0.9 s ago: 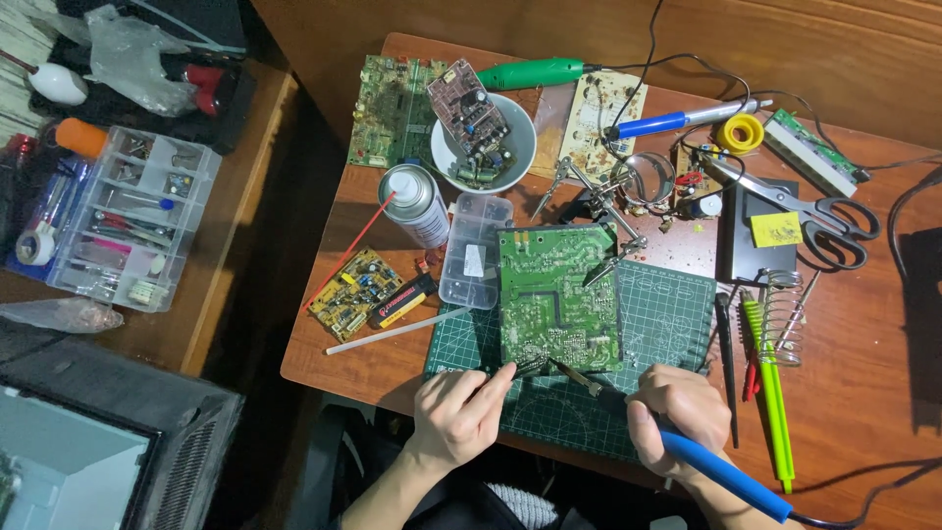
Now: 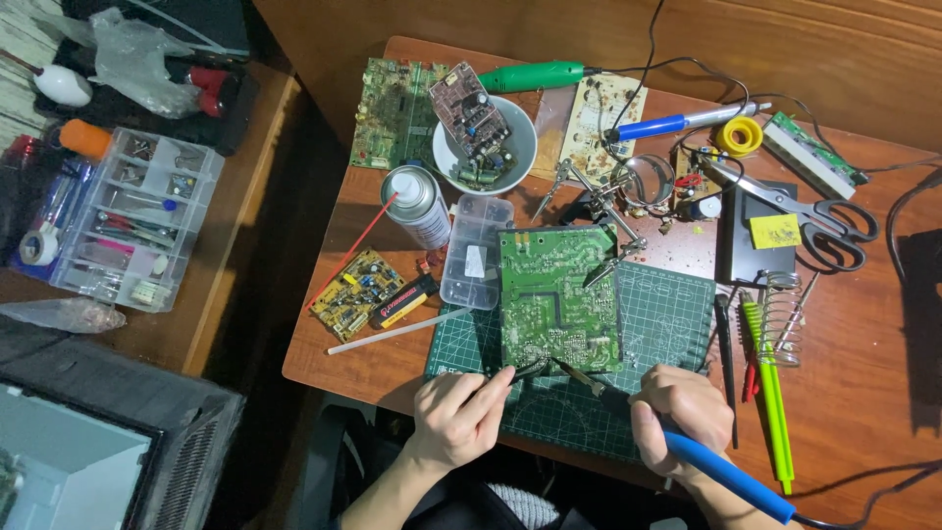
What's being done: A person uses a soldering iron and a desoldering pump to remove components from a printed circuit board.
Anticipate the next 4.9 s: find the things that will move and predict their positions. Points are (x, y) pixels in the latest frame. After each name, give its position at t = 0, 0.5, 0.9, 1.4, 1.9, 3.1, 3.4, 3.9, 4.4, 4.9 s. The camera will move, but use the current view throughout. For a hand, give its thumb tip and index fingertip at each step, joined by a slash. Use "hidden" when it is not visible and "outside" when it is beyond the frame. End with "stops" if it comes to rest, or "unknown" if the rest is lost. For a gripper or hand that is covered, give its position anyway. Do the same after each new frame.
right hand: (639, 400)/(652, 428) (639, 403)/(646, 428) (638, 399)/(654, 431) (651, 403)/(653, 426) stops

